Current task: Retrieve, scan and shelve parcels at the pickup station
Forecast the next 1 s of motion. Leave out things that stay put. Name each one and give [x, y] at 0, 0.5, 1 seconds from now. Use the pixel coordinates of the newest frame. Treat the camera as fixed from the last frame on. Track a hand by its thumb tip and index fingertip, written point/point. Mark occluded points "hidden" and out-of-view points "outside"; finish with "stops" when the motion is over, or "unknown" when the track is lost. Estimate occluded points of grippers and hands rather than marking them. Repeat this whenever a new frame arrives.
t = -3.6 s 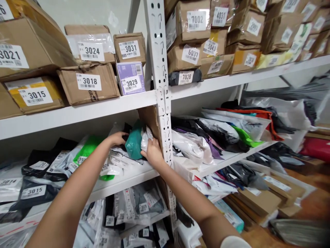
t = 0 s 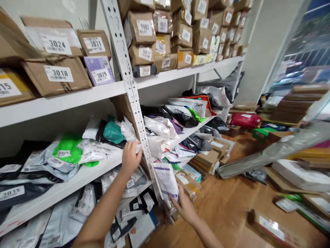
flat white mailer with purple print: [166, 179] [120, 118] [122, 121]
right hand: [171, 196]/[172, 184] [131, 135]/[126, 124] [123, 126]/[124, 124]

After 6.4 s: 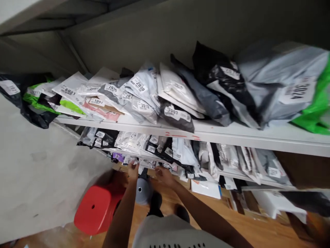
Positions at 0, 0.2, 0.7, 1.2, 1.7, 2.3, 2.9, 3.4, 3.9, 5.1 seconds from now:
left hand: [138, 162]/[135, 162] [138, 146]/[136, 144] [135, 143]/[136, 141] [138, 144]/[139, 141] [138, 144]/[137, 143] [138, 145]/[137, 144] [138, 139]/[140, 139] [126, 134]/[126, 135] [139, 157]/[140, 156] unknown
right hand: [156, 173]/[154, 170] [145, 157]/[144, 152] [148, 141]/[147, 144] [146, 140]/[147, 142] [142, 143]/[146, 140] [141, 143]/[144, 141] [143, 140]/[147, 139] [142, 141]/[145, 140] [156, 155]/[157, 150] unknown

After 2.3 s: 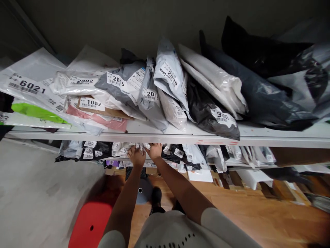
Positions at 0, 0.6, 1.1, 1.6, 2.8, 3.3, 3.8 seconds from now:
left hand: [142, 151]/[141, 150] [142, 144]/[142, 143] [129, 142]/[127, 143] [159, 174]/[156, 170] unknown
right hand: [146, 148]/[148, 144] [147, 144]/[151, 142] [146, 146]/[149, 144] [183, 169]/[178, 160] unknown

